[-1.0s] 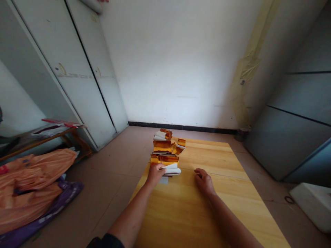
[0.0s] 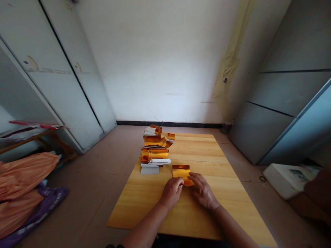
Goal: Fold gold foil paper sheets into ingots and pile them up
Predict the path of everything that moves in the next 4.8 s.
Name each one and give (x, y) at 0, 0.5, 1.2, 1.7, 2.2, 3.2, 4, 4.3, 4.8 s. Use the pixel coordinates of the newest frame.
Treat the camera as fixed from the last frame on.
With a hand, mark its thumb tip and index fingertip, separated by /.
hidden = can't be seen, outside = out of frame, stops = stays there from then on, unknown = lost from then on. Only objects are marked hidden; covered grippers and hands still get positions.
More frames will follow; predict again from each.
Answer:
gold foil sheet with white back: (182, 175) (181, 174) (182, 180) (190, 182) (183, 180) (181, 183) (183, 176) stops
left hand: (179, 186)/(184, 185) (179, 179)/(181, 178) (176, 169)/(179, 171) (184, 183)/(190, 178) (185, 193)/(188, 190) (181, 191)/(184, 190) (179, 179)/(180, 169) (178, 179)/(178, 164) (179, 178)/(183, 178)
right hand: (197, 193)/(187, 179) (191, 182)/(189, 183) (188, 185)/(186, 179) (196, 184)/(196, 170) (194, 192)/(189, 183) (191, 195)/(187, 186) (189, 171)/(188, 175) stops

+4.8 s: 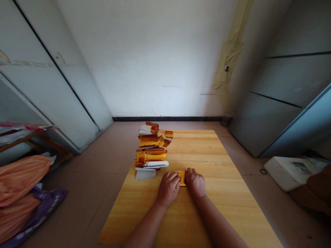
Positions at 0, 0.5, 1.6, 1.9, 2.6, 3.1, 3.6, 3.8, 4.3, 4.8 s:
gold foil sheet with white back: (181, 178) (182, 177) (183, 166) (184, 166) (184, 166) (182, 167) (182, 167) stops
left hand: (178, 180)/(182, 181) (179, 180)/(182, 180) (178, 170)/(183, 167) (177, 170)/(183, 167) (179, 173)/(183, 166) (179, 175)/(181, 169) (180, 174)/(182, 166) (180, 173)/(181, 163) (178, 172)/(181, 163) (182, 172)/(184, 168)
right hand: (188, 172)/(189, 175) (188, 171)/(188, 173) (183, 169)/(187, 158) (185, 172)/(188, 159) (192, 172)/(187, 162) (186, 173)/(184, 169) stops

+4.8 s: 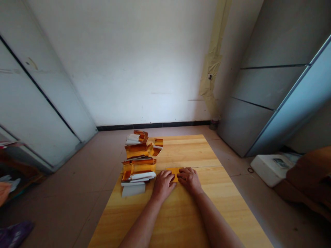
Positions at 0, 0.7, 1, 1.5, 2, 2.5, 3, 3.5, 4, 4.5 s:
left hand: (174, 182)/(175, 178) (172, 178)/(176, 176) (170, 174)/(174, 172) (169, 172)/(168, 163) (170, 172)/(171, 170) (168, 173)/(171, 173) (170, 173)/(171, 172) (166, 174)/(171, 170) (167, 176)/(171, 175) (170, 176)/(173, 174)
right hand: (179, 178)/(177, 176) (179, 177)/(177, 176) (180, 173)/(179, 173) (183, 171)/(183, 173) (183, 172)/(183, 169) (184, 172)/(182, 171) (179, 172)/(181, 171) (186, 173)/(181, 167) (187, 174)/(182, 173) (187, 173)/(183, 173)

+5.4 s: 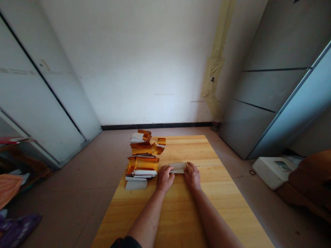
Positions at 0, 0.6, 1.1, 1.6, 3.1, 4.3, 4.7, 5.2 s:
left hand: (171, 174)/(174, 169) (170, 174)/(175, 169) (170, 172)/(174, 170) (169, 171)/(174, 167) (172, 173)/(175, 174) (169, 173)/(173, 174) (171, 175)/(174, 178) (170, 178)/(174, 177)
right hand: (188, 172)/(184, 171) (188, 172)/(184, 171) (188, 173)/(184, 166) (183, 172)/(179, 168) (183, 173)/(181, 174) (186, 171)/(184, 168) (186, 170)/(184, 171) (178, 173)/(183, 171)

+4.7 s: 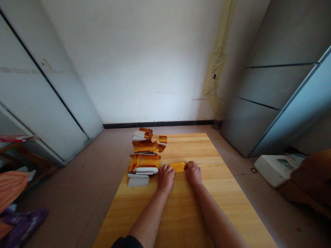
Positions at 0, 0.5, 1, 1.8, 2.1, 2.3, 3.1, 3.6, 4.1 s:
left hand: (172, 173)/(176, 175) (172, 175)/(176, 174) (172, 176)/(176, 174) (172, 176)/(174, 175) (173, 174)/(173, 176) (173, 171)/(173, 172) (171, 171)/(172, 162) (170, 173)/(173, 170) (169, 175)/(174, 175)
right hand: (188, 168)/(185, 169) (180, 171)/(184, 168) (189, 167)/(187, 166) (179, 172)/(178, 174) (182, 170)/(181, 171) (184, 169)/(182, 161) (185, 170)/(182, 166) (185, 168)/(182, 169) (186, 174)/(183, 173)

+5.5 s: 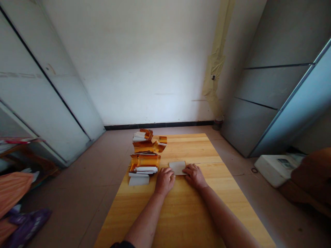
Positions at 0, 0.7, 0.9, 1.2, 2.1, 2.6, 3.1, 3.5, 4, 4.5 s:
right hand: (186, 175)/(182, 172) (183, 166)/(180, 158) (182, 166)/(179, 163) (183, 165)/(179, 162) (178, 173)/(177, 171) (185, 176)/(182, 173) (185, 178)/(183, 175) (185, 179)/(184, 176) (186, 177)/(185, 179) (184, 175)/(183, 177)

